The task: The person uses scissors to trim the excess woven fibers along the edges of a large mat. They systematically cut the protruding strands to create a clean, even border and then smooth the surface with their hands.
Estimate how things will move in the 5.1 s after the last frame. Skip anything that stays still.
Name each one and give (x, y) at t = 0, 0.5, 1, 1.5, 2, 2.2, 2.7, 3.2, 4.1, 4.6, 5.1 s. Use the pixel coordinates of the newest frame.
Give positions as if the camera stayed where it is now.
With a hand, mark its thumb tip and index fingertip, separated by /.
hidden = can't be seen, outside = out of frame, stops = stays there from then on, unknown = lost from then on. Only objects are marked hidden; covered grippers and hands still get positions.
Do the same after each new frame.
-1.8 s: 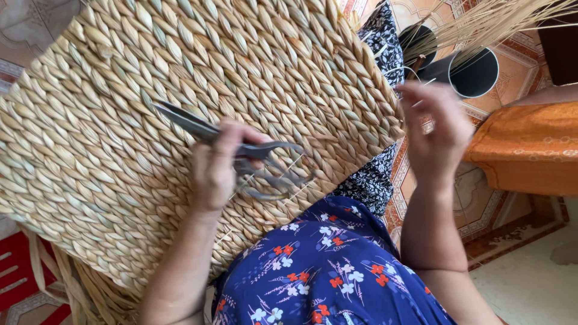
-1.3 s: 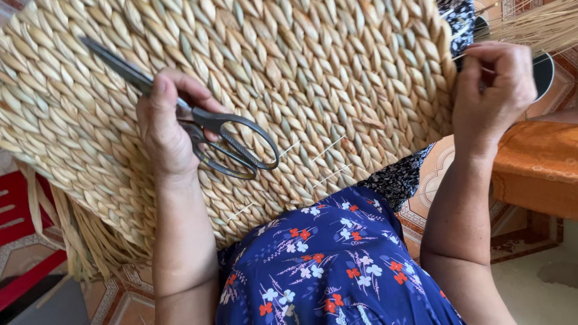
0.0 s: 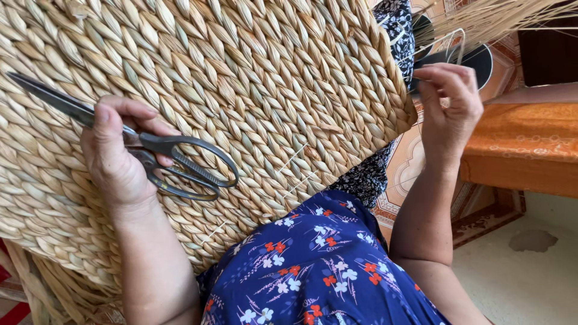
large metal scissors: (126, 134) (139, 133) (139, 132) (130, 138) (137, 138) (137, 136) (139, 135) (140, 135) (138, 129) (145, 130) (152, 126)
thin pale reed strands: (438, 50) (436, 60) (448, 56) (443, 69) (440, 66) (443, 67) (450, 69) (457, 64) (451, 65) (447, 60) (456, 64)
left hand: (97, 109)/(146, 121) (110, 109)/(158, 118) (110, 106)/(160, 118) (104, 118)/(150, 124) (108, 112)/(155, 121) (107, 114)/(154, 120) (110, 107)/(159, 118) (110, 109)/(159, 119) (109, 104)/(157, 113) (117, 105)/(166, 110) (125, 101)/(172, 105)
right hand: (426, 76)/(423, 74) (439, 76)/(429, 77) (470, 57)/(464, 59) (471, 65)/(465, 67) (417, 92)/(419, 91) (438, 86)/(438, 88) (439, 85)/(438, 101) (485, 63)/(479, 78) (434, 83)/(431, 88) (444, 71)/(444, 86) (467, 62)/(463, 58)

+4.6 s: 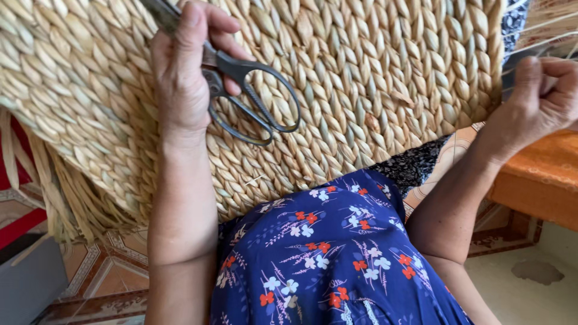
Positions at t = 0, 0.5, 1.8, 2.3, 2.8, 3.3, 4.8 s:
large metal scissors: (206, 52) (215, 49) (494, 188) (501, 185) (489, 164) (481, 157) (488, 134)
thin pale reed strands: (542, 47) (537, 59) outside (549, 80) (553, 72) (558, 66) outside
left hand: (186, 11)/(230, 35) (195, 8)/(238, 30) (554, 81)/(551, 25) (512, 96)/(502, 81) (509, 93)/(501, 82) (512, 87)/(504, 77) (531, 73)/(527, 66)
right hand: (534, 60)/(526, 78) (552, 58)/(548, 52) (473, 211)/(492, 174) (478, 215)/(497, 178) (467, 199)/(506, 161) (466, 182)/(496, 152) (464, 165)/(485, 124)

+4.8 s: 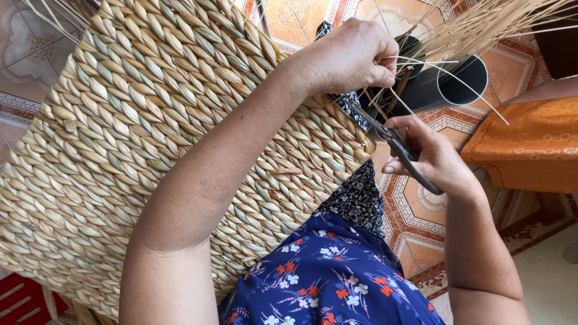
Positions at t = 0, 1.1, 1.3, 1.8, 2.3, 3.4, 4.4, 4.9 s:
large metal scissors: (390, 135) (372, 112) (371, 110) (504, 71) (403, 98) (394, 117) (373, 96) (332, 56)
thin pale reed strands: (415, 65) (353, 51) (351, 39) (393, 57) hidden hidden hidden hidden
left hand: (389, 80)/(383, 76) (335, 54)/(314, 49) (339, 57)/(327, 46) (390, 48)/(386, 71) (374, 105)/(363, 103) (331, 61)/(303, 54) outside outside
right hand: (382, 169)/(386, 128) (364, 141)/(364, 106) (363, 137)/(363, 102) (479, 92)/(481, 75) (395, 126)/(396, 88) (390, 145)/(382, 108) (370, 125)/(368, 90) (323, 88)/(328, 53)

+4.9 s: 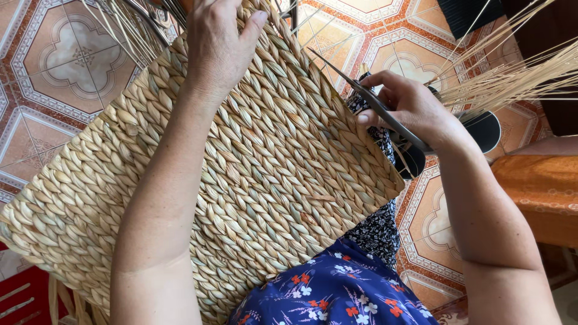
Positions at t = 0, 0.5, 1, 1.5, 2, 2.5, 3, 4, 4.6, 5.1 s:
woven straw mat: (212, 172) (213, 173) (214, 172) (218, 175) (218, 175) (218, 175) (218, 175) (218, 175) (224, 200) (255, 197)
large metal scissors: (368, 96) (373, 93) (340, 71) (334, 67) (329, 59) (327, 47) (312, 41) (573, 197) (435, 133) (474, 155)
left hand: (263, 14)/(245, 6) (249, 14)/outside (251, 7)/outside outside outside unknown
right hand: (357, 123)/(362, 92) (361, 121)/(366, 86) (331, 98)/(339, 70) (324, 92)/(331, 63) (324, 83)/(325, 58) (316, 67)/(323, 49) (300, 64)/(310, 37) outside/(565, 183) (411, 151)/(434, 132) (450, 162)/(469, 147)

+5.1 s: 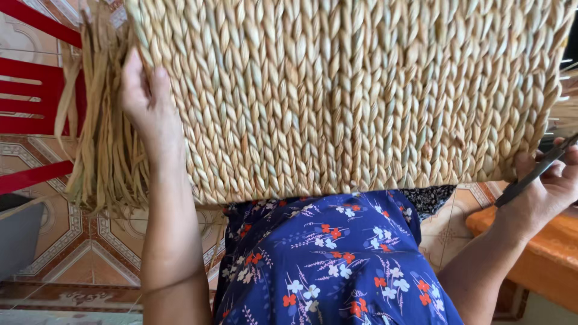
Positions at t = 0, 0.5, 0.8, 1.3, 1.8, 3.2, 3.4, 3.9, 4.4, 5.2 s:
woven straw mat: (348, 81) (372, 75) (372, 75) (372, 75) (372, 75) (364, 38) (339, 51) (352, 84) (358, 87) (358, 87)
large metal scissors: (553, 156) (433, 186) (413, 197) (395, 195) outside outside outside (535, 184) (366, 162) (312, 163)
left hand: (160, 69)/(148, 43) (363, 180)/(372, 168) (360, 178)/(357, 173) (363, 173)/(358, 168) (347, 144)/(351, 132) outside (124, 3)/outside (256, 190)/(244, 161) (255, 182)/(248, 174) (245, 170)/(234, 152)
right hand: (521, 155)/(552, 147) (434, 204)/(450, 178) (423, 216)/(425, 180) (412, 216)/(407, 179) (461, 42)/outside outside outside (535, 163)/(550, 161) (380, 191)/(375, 147) (333, 185)/(319, 147)

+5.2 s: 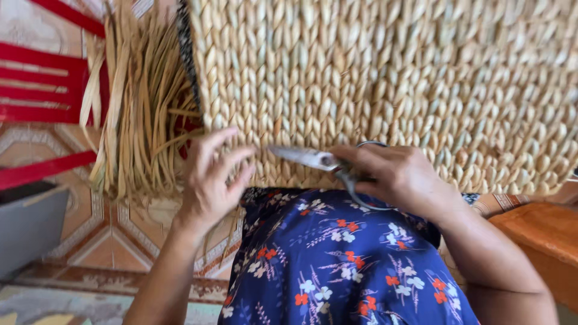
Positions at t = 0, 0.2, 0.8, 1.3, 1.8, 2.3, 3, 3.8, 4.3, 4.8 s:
woven straw mat: (388, 81) (393, 68) (427, 16) outside (299, 51) (315, 86) (324, 51) stops
large metal scissors: (330, 162) (439, 139) outside outside outside outside (521, 18) outside outside outside
left hand: (259, 167)/(249, 148) (275, 183)/(288, 159) (211, 48)/(228, 34) outside outside outside outside outside outside outside
right hand: (351, 184)/(338, 145) (417, 164)/(440, 123) outside outside (562, 163)/outside (551, 82)/outside (501, 76)/(548, 10) (492, 57)/outside (495, 51)/outside (478, 36)/outside

